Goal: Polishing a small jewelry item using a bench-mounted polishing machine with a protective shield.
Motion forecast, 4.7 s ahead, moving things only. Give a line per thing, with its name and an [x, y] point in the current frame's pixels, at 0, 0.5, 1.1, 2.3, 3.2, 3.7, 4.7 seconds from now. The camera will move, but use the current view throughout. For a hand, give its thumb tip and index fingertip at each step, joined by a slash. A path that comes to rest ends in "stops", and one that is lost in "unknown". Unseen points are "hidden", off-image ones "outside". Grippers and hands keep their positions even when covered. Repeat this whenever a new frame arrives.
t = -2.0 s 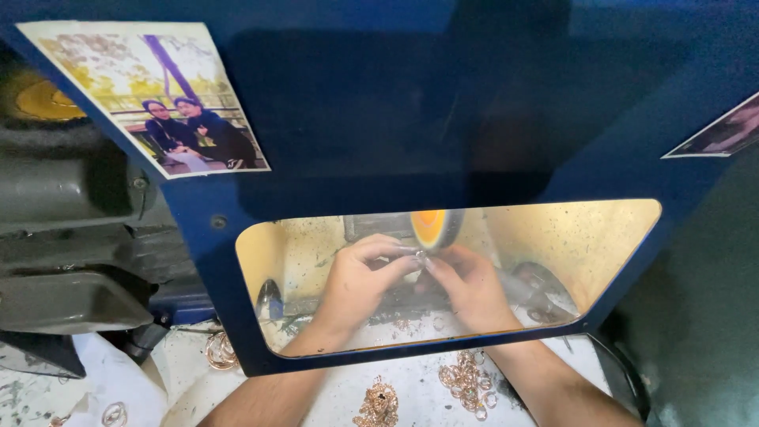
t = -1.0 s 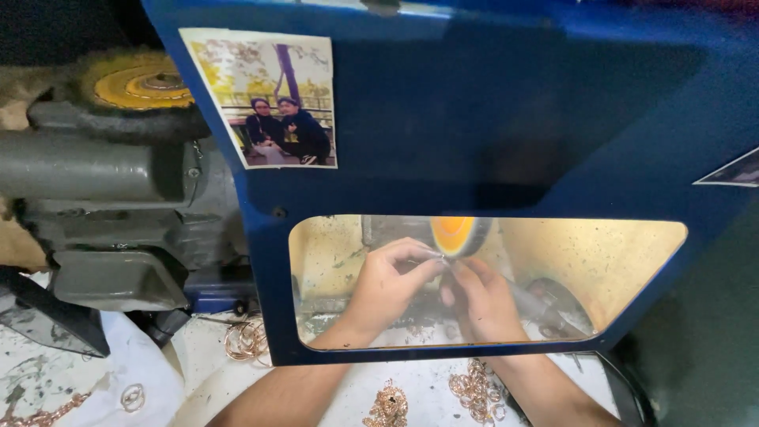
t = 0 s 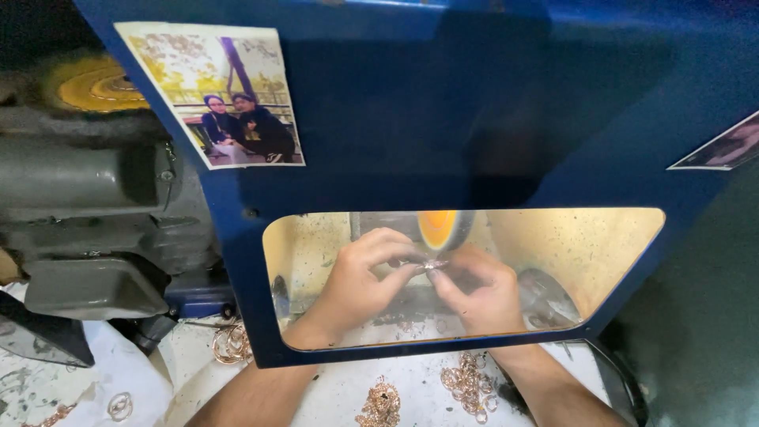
right hand: [426, 270]/[431, 262] [423, 261]/[435, 258] [434, 261]/[430, 259] [433, 259]/[424, 264] [447, 252]/[440, 261] [425, 272]/[437, 262] [430, 259]/[423, 254]

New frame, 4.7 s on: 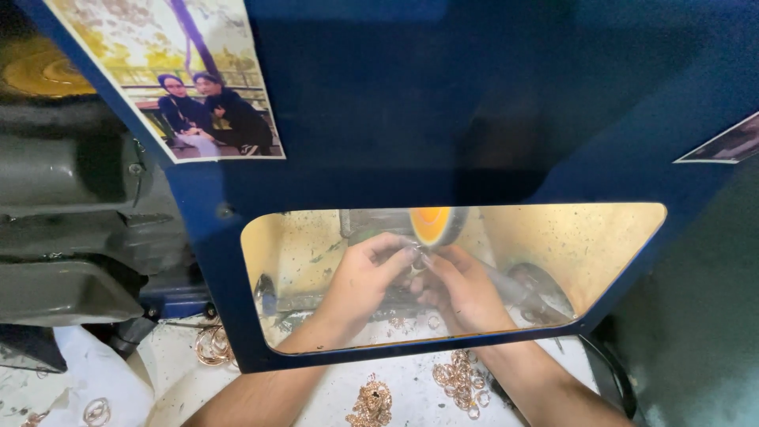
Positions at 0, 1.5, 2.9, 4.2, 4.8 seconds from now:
small metal jewelry piece: [419, 253] [418, 250] [421, 269] [423, 269] [408, 247]
left hand: [419, 249]/[426, 243] [417, 245]/[423, 241] [410, 265]/[418, 258] [411, 268]/[423, 262] [401, 242]/[410, 249]
right hand: [421, 254]/[414, 249] [419, 251]/[417, 248] [426, 269]/[431, 261] [425, 270]/[431, 261] [410, 355]/[407, 335]

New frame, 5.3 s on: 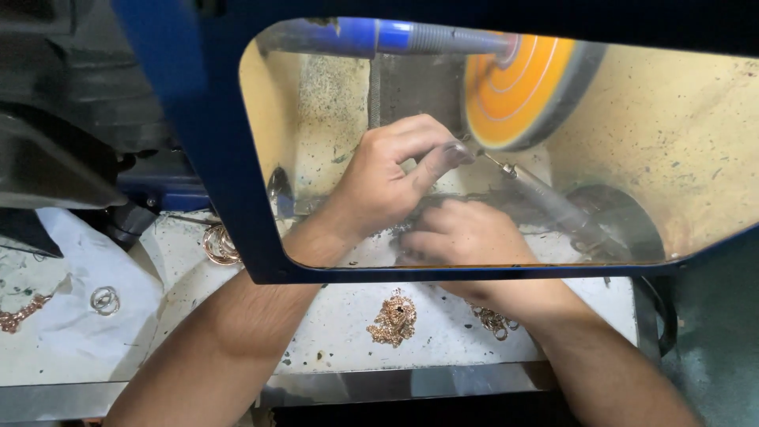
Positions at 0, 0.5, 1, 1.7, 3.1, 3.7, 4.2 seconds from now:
small metal jewelry piece: [467, 152] [470, 154] [470, 171] [475, 166] [474, 167] [467, 163] [473, 157]
left hand: [461, 142]/[468, 161] [460, 145]/[468, 163] [469, 174]/[467, 158] [469, 171]/[475, 149] [468, 168]/[479, 157] [463, 159]/[461, 146] [477, 147]/[480, 151]
right hand: [410, 254]/[412, 243] [422, 249]/[412, 242] [468, 183]/[481, 169] [464, 168]/[466, 165] [465, 169]/[472, 162] [467, 171]/[476, 156] [475, 151]/[462, 150]

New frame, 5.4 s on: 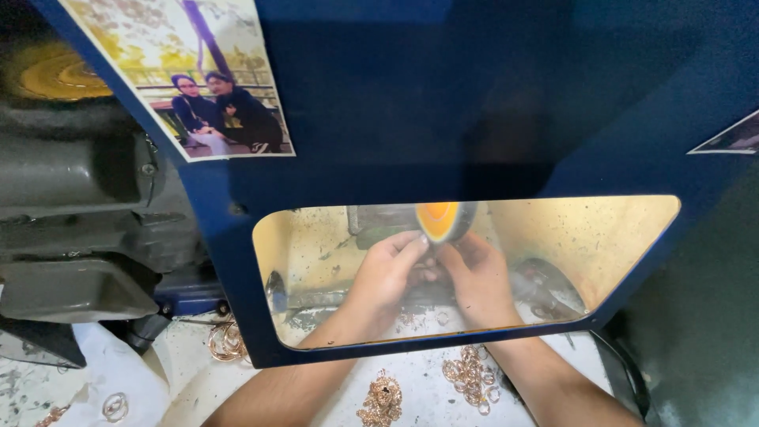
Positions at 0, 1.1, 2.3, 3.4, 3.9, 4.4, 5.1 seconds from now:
small metal jewelry piece: [431, 246] [427, 264] [431, 267] [426, 264] [426, 269] [427, 276] [433, 254]
left hand: [430, 240]/[442, 239] [420, 262]/[427, 255] [424, 268]/[422, 261] [421, 264]/[428, 257] [423, 278]/[418, 252] [423, 277]/[416, 256] [432, 256]/[433, 250]
right hand: [432, 236]/[429, 234] [427, 263]/[432, 257] [432, 267]/[434, 258] [428, 269]/[434, 257] [424, 271]/[433, 267] [432, 278]/[438, 278] [427, 257]/[431, 250]

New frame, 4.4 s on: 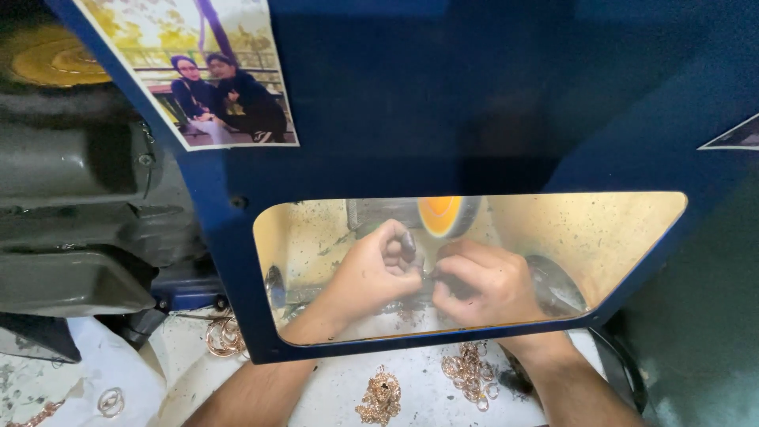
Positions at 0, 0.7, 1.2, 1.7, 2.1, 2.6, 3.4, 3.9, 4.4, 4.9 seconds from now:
small metal jewelry piece: [427, 274] [433, 252] [435, 246] [440, 248] [445, 252] [439, 261] [434, 249] [439, 244] [450, 247] [445, 266]
left hand: [423, 275]/[416, 253] [432, 254]/[433, 247] [431, 241]/[434, 240] [437, 246]/[449, 253] [442, 252]/[452, 255] [439, 265]/[439, 256] [429, 246]/[432, 242] [429, 244]/[430, 238] [440, 248]/[440, 241] [436, 267]/[432, 261]
right hand: [432, 276]/[438, 276] [428, 255]/[431, 248] [439, 243]/[437, 249] [446, 244]/[432, 242] [450, 257]/[444, 252] [443, 270]/[443, 266] [429, 254]/[430, 260] [445, 243]/[429, 239] [451, 241]/[444, 246] [451, 273]/[454, 269]

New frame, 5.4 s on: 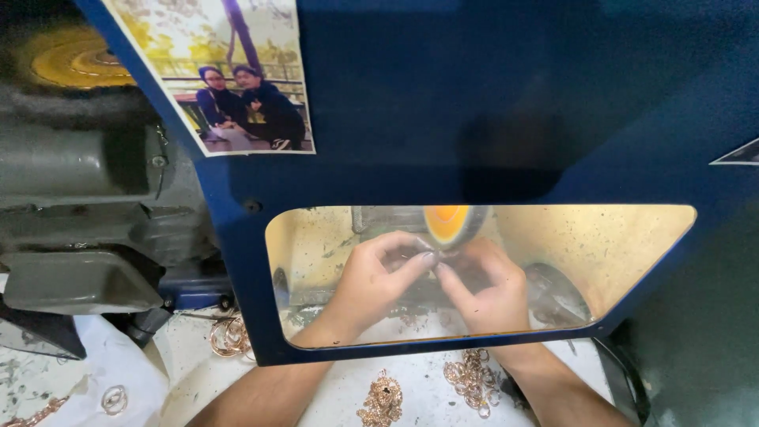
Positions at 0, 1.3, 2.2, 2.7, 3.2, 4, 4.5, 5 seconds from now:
left hand: [432, 257]/[432, 246] [436, 242]/[441, 240] [434, 240]/[433, 241] [431, 243]/[434, 244] [431, 257]/[433, 260] [442, 245]/[450, 242] [442, 266]/[444, 257] [439, 267]/[441, 253]
right hand: [435, 263]/[447, 258] [437, 247]/[430, 241] [435, 247]/[432, 251] [437, 250]/[427, 252] [436, 259]/[422, 255] [449, 242]/[446, 249] [451, 272]/[455, 269] [438, 268]/[438, 267]

